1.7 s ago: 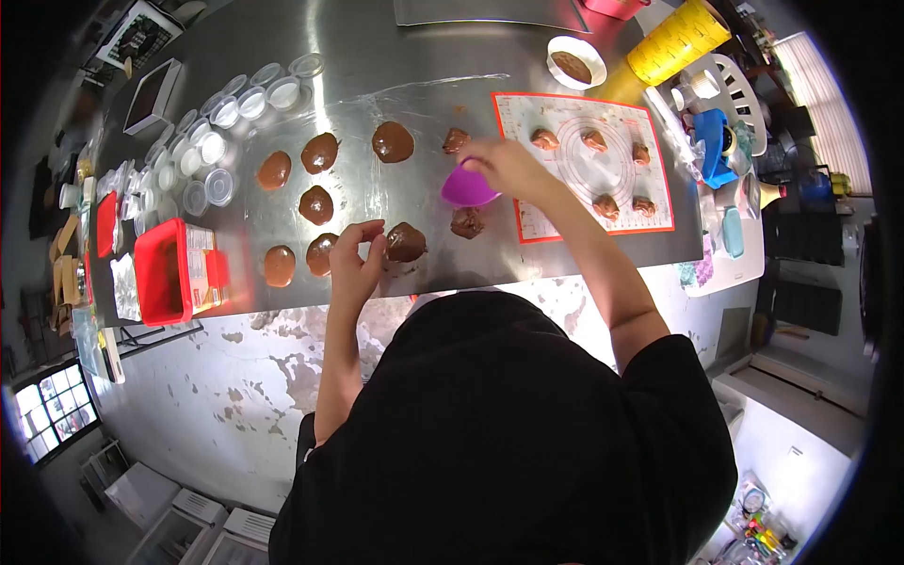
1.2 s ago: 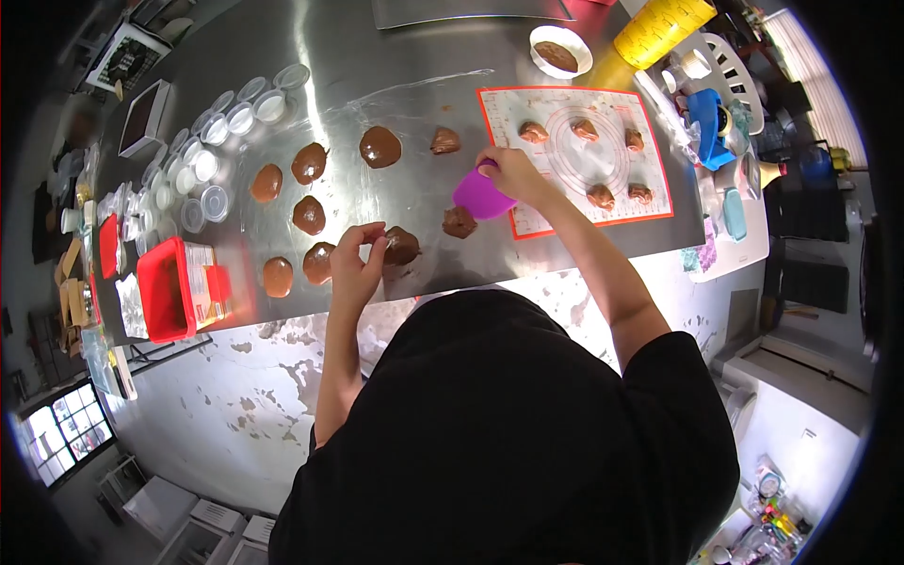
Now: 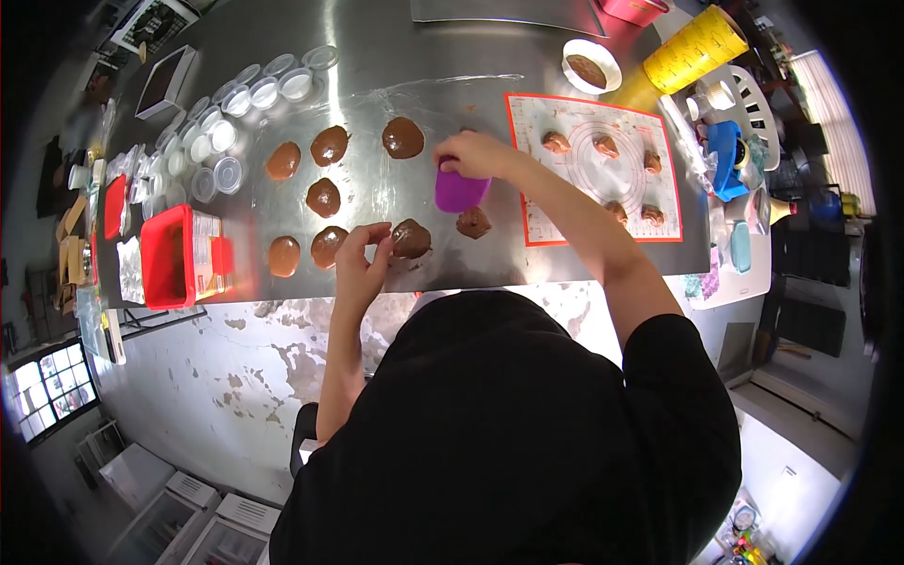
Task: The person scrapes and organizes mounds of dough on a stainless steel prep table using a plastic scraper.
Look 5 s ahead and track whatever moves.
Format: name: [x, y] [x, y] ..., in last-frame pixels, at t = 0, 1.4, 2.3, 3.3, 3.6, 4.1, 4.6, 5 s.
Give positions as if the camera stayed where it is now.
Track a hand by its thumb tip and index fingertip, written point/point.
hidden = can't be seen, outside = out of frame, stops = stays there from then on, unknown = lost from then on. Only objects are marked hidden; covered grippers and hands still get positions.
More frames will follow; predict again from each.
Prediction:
purple plastic scraper: [460, 189] [475, 210] [474, 195] [427, 105] [382, 103] [381, 87] [387, 94] [380, 102]
left hand: [387, 239]/[386, 226] [404, 236]/[404, 222] [400, 236]/[400, 221] [383, 238]/[382, 221] [371, 229]/[368, 213] [370, 208]/[369, 196] [369, 203]/[367, 192] [369, 200]/[367, 188]
right hand: [443, 169]/[441, 166] [485, 197]/[481, 188] [486, 196]/[479, 184] [429, 79]/[428, 73] [368, 83]/[363, 80] [365, 72]/[362, 72] [364, 83]/[359, 82] [358, 94]/[354, 95]

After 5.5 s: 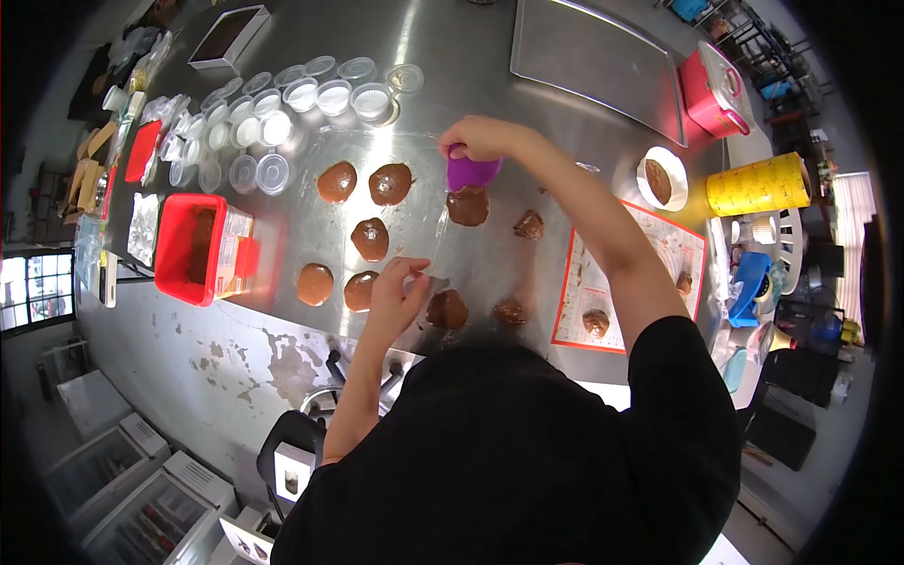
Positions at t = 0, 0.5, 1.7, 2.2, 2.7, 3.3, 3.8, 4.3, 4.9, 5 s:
purple plastic scraper: [472, 169] [480, 186] [484, 174] [479, 197] [459, 168] [451, 203] [473, 194] [488, 183] [509, 209] [508, 210]
right hand: [456, 160]/[450, 158] [485, 182]/[477, 174] [475, 150]/[469, 146] [474, 169]/[468, 166] [447, 143]/[442, 140] [438, 189]/[432, 190] [472, 174]/[465, 172] [497, 157]/[491, 154] [514, 180]/[512, 177] [515, 183]/[513, 180]

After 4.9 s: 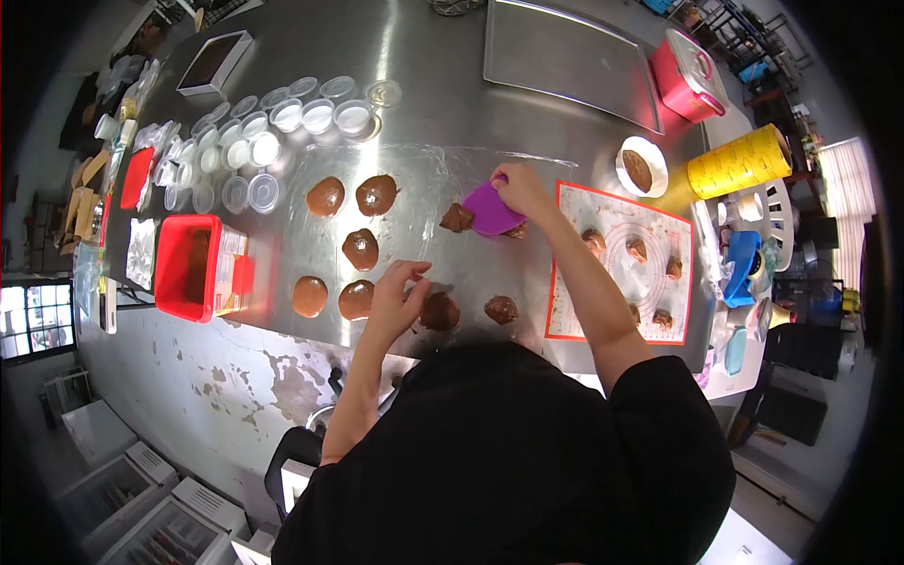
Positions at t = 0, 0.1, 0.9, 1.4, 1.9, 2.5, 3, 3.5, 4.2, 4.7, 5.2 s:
purple plastic scraper: [492, 209] [490, 210] [466, 194] [459, 206] [501, 240] [455, 266] [422, 180] [393, 164] [363, 190] [417, 170] [403, 183]
left hand: [425, 283]/[426, 266] [424, 284]/[425, 267] [418, 288]/[417, 271] [420, 300]/[421, 283] [408, 339]/[401, 319] [423, 381]/[413, 364] [365, 349]/[357, 331] [285, 300]/[287, 283] [304, 289]/[307, 271] [308, 298]/[307, 282] [321, 284]/[322, 265]
right hand: [494, 181]/[492, 179] [494, 183]/[493, 181] [471, 169]/[469, 167] [466, 183]/[464, 178] [516, 217]/[516, 208] [462, 246]/[462, 231] [431, 162]/[439, 151] [393, 147]/[393, 136] [370, 183]/[362, 176] [417, 152]/[416, 142] [402, 163]/[401, 154]

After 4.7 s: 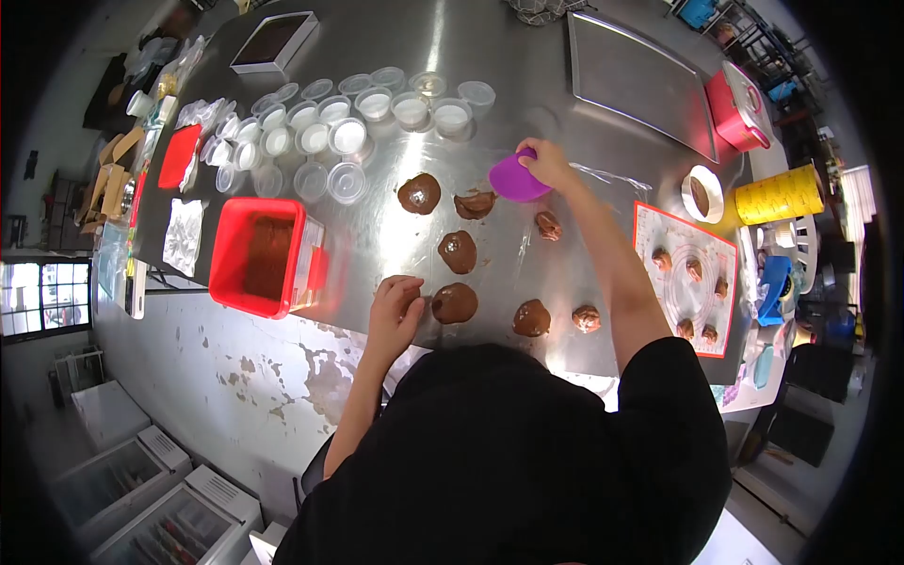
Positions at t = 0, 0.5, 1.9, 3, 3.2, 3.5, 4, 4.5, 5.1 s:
purple plastic scraper: [517, 178] [508, 190] [448, 212] [462, 171] [457, 179] [451, 201] [487, 195] [503, 188] [500, 167]
left hand: [422, 300]/[421, 283] [436, 286]/[440, 267] [419, 285]/[423, 267] [424, 287]/[428, 267] [415, 288]/[417, 269] [418, 285]/[420, 267] [418, 289]/[422, 271] [424, 297]/[427, 277] [420, 302]/[424, 284]
right hand: [520, 160]/[518, 150] [509, 170]/[507, 161] [442, 202]/[439, 207] [451, 155]/[444, 150] [443, 165]/[434, 161] [441, 191]/[431, 193] [493, 190]/[486, 188] [514, 176]/[513, 166] [509, 150]/[509, 142]

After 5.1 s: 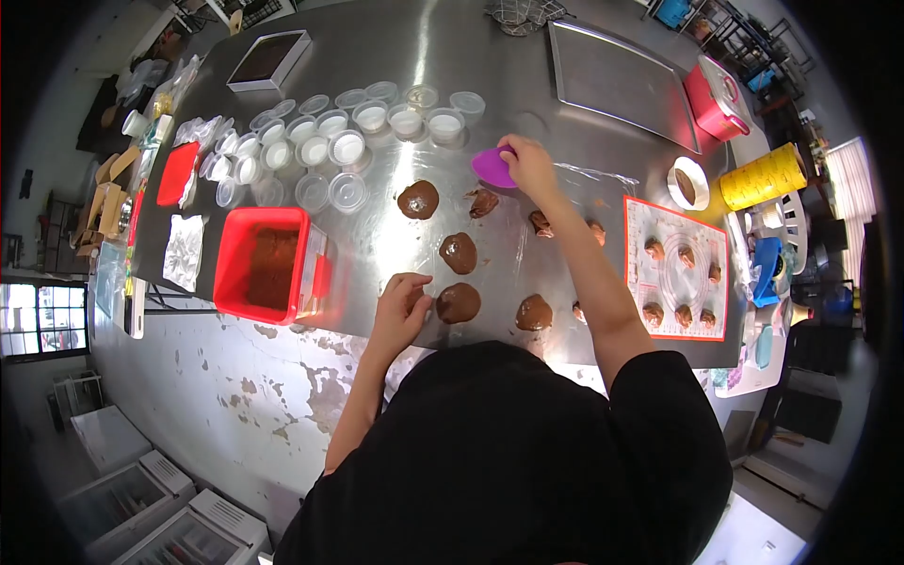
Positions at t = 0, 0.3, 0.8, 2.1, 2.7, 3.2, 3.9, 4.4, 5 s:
purple plastic scraper: [494, 168] [485, 164] [472, 181] [448, 174] [402, 193] [434, 169] [395, 198] [430, 176] [421, 191]
left hand: [427, 298]/[430, 281] [430, 296]/[433, 279] [424, 288]/[426, 274] [398, 319]/[392, 300] [395, 313]/[390, 296] [379, 318]/[374, 299] [359, 290]/[356, 273] [370, 290]/[369, 272] [367, 308]/[365, 290]
right hand: [502, 152]/[501, 145] [481, 143]/[478, 136] [460, 169]/[452, 162] [452, 154]/[453, 148] [404, 187]/[398, 184] [428, 149]/[426, 144] [400, 191]/[392, 192] [438, 167]/[432, 160] [428, 168]/[427, 162]

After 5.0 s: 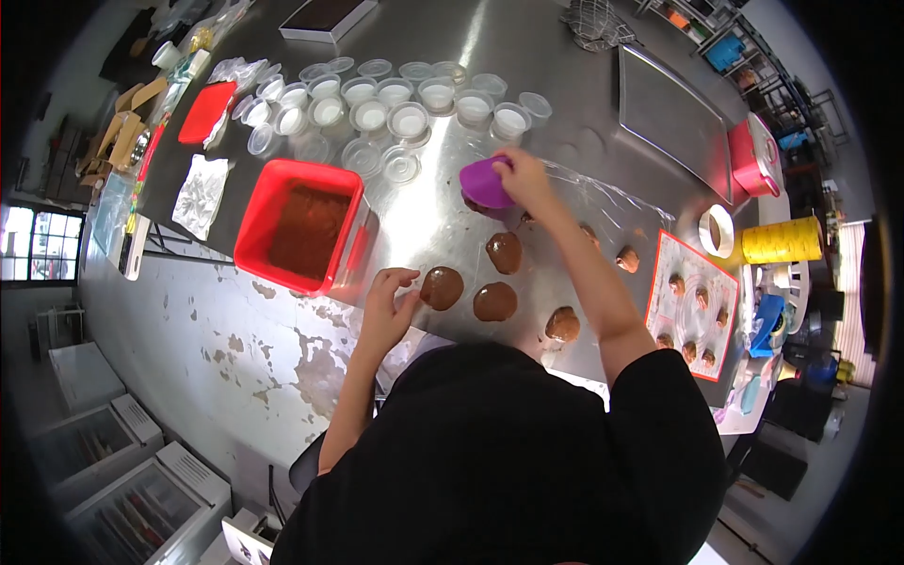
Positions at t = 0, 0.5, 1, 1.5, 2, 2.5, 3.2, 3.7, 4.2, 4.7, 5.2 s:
purple plastic scraper: [484, 184] [497, 180] [488, 183] [499, 165] [498, 176] [515, 173] [487, 155] [483, 199] [495, 186] [492, 256] [461, 261]
left hand: [415, 294]/[417, 275] [407, 304]/[410, 286] [389, 297]/[394, 279] [390, 302]/[395, 284] [397, 309]/[401, 291] [427, 329]/[429, 310] [437, 320]/[439, 300] [433, 311]/[433, 292] [434, 314]/[435, 296] [421, 326]/[418, 305] [408, 343]/[400, 322]
right hand: [497, 163]/[496, 156] [508, 162]/[510, 156] [503, 168]/[504, 161] [514, 153]/[515, 145] [509, 168]/[508, 160] [521, 156]/[523, 150] [487, 140]/[484, 134] [485, 177]/[479, 172] [510, 179]/[501, 171] [500, 237]/[500, 229] [457, 242]/[453, 237]

